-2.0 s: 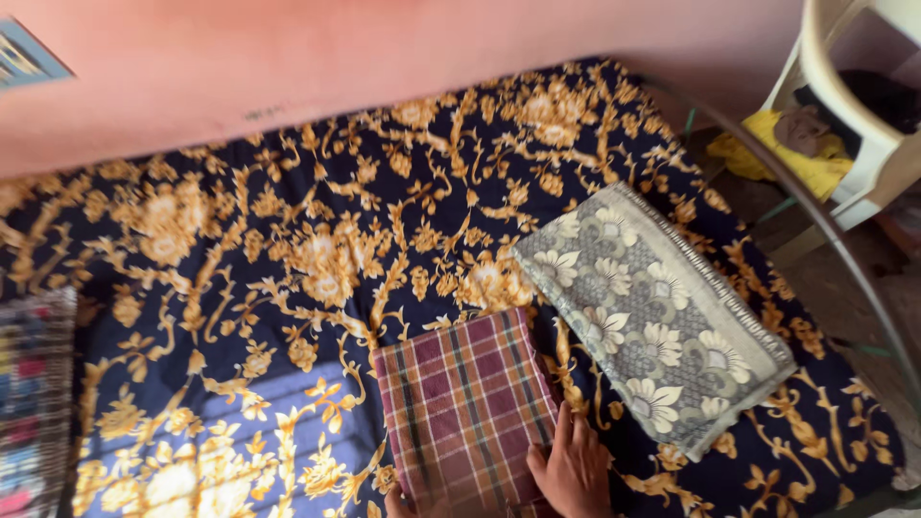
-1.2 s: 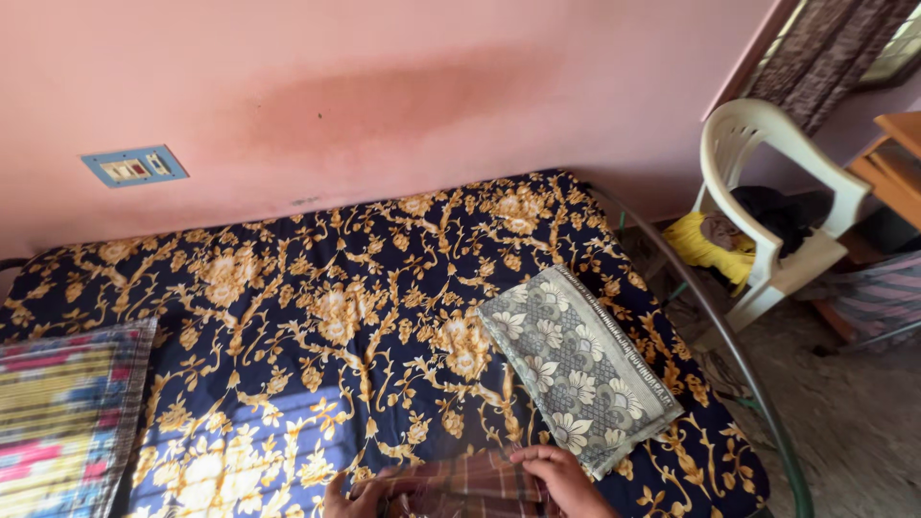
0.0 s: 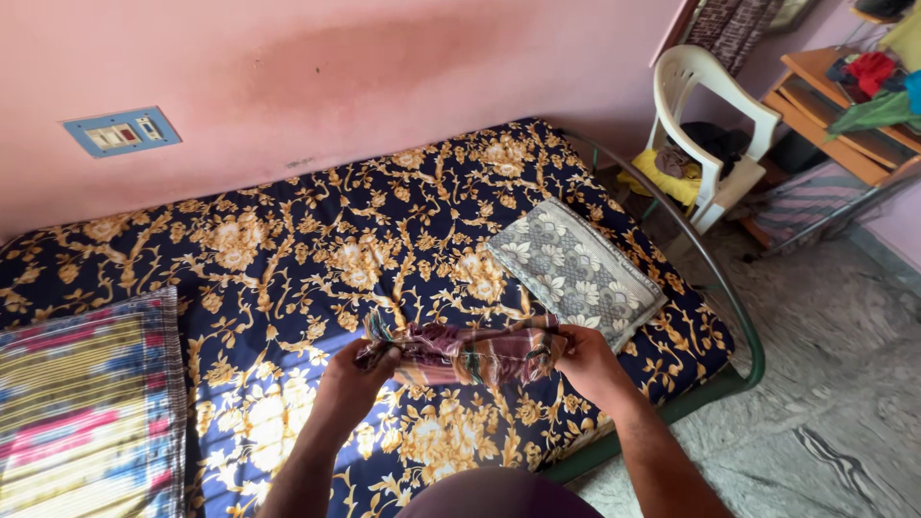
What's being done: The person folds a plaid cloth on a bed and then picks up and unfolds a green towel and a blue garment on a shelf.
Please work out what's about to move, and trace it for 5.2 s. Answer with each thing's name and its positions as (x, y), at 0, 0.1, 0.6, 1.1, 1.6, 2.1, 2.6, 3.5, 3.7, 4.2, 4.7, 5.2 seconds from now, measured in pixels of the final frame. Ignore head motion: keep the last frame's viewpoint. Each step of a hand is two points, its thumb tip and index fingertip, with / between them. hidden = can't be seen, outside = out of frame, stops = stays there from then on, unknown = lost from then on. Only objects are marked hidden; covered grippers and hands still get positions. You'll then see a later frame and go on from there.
maroon plaid cloth: (463, 354) (467, 359) (528, 362) (682, 397) outside outside outside outside outside outside outside outside
left hand: (395, 354)/(385, 355) (402, 353)/(390, 355) (424, 328)/(438, 329) (550, 343)/(550, 345) (745, 364)/(740, 358) (834, 335)/(841, 300) (848, 236)/(843, 226) outside outside outside/(909, 65) outside outside
right hand: (538, 349)/(535, 348) (544, 352)/(537, 342) (614, 363)/(599, 357) (731, 409)/(707, 410) outside/(916, 461) outside outside outside outside outside outside outside

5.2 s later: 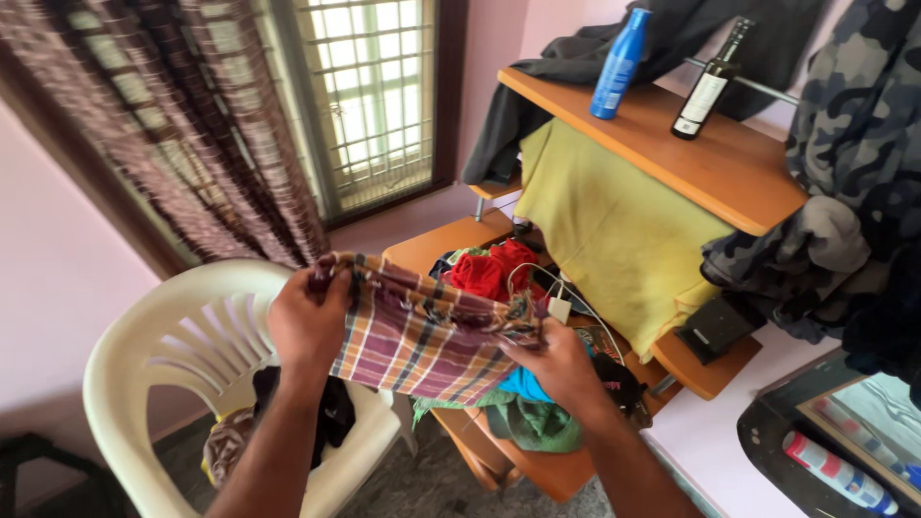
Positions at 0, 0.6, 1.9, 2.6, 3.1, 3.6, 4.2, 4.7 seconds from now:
maroon plaid cloth: (424, 334) (433, 266) (429, 245) (418, 216) stops
blue garment with dark trim: (524, 384) (524, 384) (519, 355) (503, 339) (527, 318) (513, 325) (505, 340) (493, 345)
left hand: (345, 275)/(332, 275) (416, 201)/(405, 205) (478, 355)/(483, 311) (497, 311)/(505, 300) (487, 308)/(520, 282) (474, 262)/(492, 232) (494, 327)/(510, 297) (497, 329)/(511, 336)
right hand: (506, 344)/(511, 334) (498, 281)/(496, 293) (519, 349)/(537, 336) (493, 329)/(509, 315) (499, 319)/(538, 286) (586, 321)/(583, 318) (547, 307)/(554, 285) (543, 302)/(554, 288)

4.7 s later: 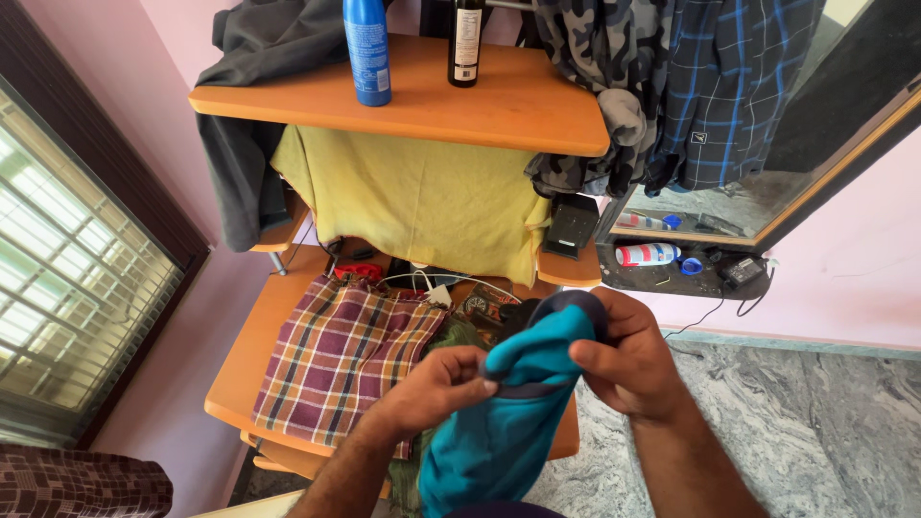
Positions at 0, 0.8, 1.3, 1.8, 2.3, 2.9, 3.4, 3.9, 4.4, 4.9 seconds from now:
blue garment with dark trim: (511, 410) (404, 387) (323, 343) (324, 343) (324, 343) (324, 343) (324, 343) (324, 343) (324, 343) hidden
green patterned towel: (449, 345) (449, 345) (449, 345) (458, 395) (463, 390) (494, 359) (438, 360) outside outside hidden
left hand: (497, 387)/(503, 378) (366, 322)/(384, 305) (399, 295)/(370, 272) (409, 365)/(391, 325) (398, 357)/(390, 327) (411, 377)/(404, 333) (408, 362)/(415, 340) outside/(395, 486) outside unknown
right hand: (578, 348)/(567, 321) (493, 369)/(476, 314) (453, 432)/(481, 354) (449, 411)/(476, 336) (467, 371)/(471, 347) (560, 352)/(546, 320) (540, 361)/(512, 304) (494, 464)/(439, 409) outside unknown

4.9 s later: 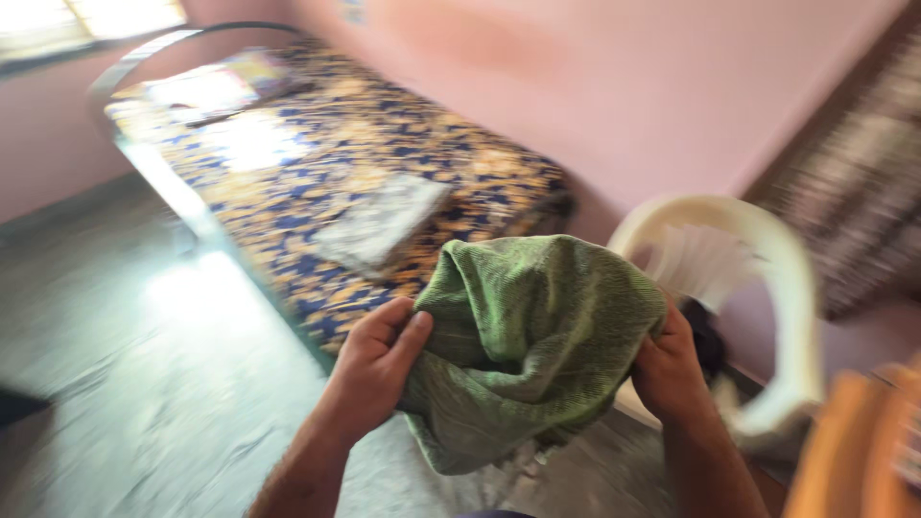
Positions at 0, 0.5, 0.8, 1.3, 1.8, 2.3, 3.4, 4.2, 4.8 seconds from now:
green patterned towel: (525, 345) (205, 358) (74, 325) outside outside outside outside (2, 64) (24, 66)
left hand: (427, 319)/(437, 328) (16, 399)/(53, 398) outside outside outside outside outside outside/(1, 38) (15, 31)/(23, 34)
right hand: (631, 319)/(613, 296) (298, 282)/(290, 255) (181, 246)/(168, 241) outside outside outside (4, 70)/(6, 69) (6, 56)/(17, 55) (57, 53)/(55, 53)

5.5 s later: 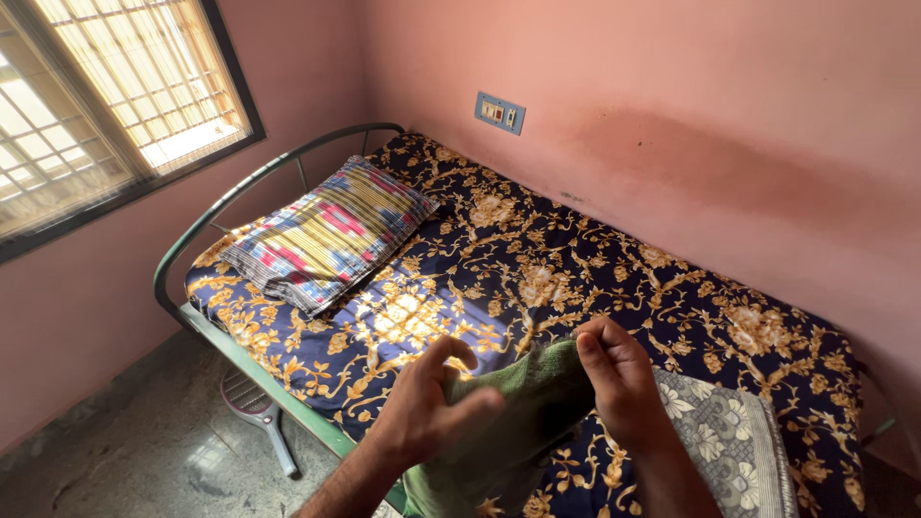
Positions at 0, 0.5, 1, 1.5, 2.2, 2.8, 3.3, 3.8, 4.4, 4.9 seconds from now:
green patterned towel: (511, 424) (524, 419) (585, 414) (584, 411) (582, 407) (550, 408) (526, 427) (542, 413) (623, 401) (621, 374)
left hand: (487, 394)/(469, 372) (425, 352)/(426, 342) (526, 424)/(515, 368) (481, 369)/(490, 355) (486, 367)/(485, 348) (473, 312)/(468, 299) (497, 339)/(511, 322) (466, 321)/(476, 304) (443, 352)/(445, 341) (384, 261)/(388, 255)
right hand: (582, 336)/(574, 355) (633, 346)/(632, 357) (681, 375)/(714, 363) (693, 389)/(690, 358) (698, 359)/(695, 341) (650, 372)/(644, 373) (572, 434)/(584, 444) (672, 397)/(658, 406) (860, 374)/(858, 357) (906, 371)/(902, 367)

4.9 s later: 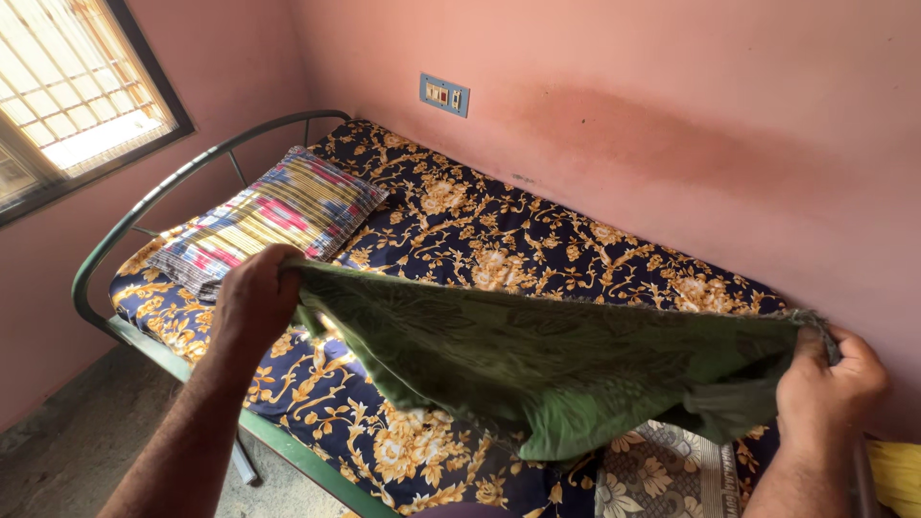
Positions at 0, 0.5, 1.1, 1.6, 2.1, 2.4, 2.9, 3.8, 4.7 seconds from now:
green patterned towel: (547, 363) (522, 365) (500, 366) (488, 350) (472, 346) (485, 323) (467, 321) (484, 324) (488, 344)
left hand: (296, 266)/(301, 259) (267, 251)/(269, 255) (272, 258)/(260, 269) (273, 241)/(259, 247) (297, 250)/(304, 221) (303, 189)/(311, 171) (284, 158)/(292, 149) (297, 180)/(288, 175) (323, 195)/(327, 201)
right hand: (809, 336)/(806, 332) (784, 347)/(783, 346) (725, 373)/(735, 381) (754, 388)/(756, 361) (893, 471)/(896, 467) (896, 488)/(897, 509) (822, 484)/(817, 475) (837, 433)/(863, 461) (836, 414)/(842, 417)

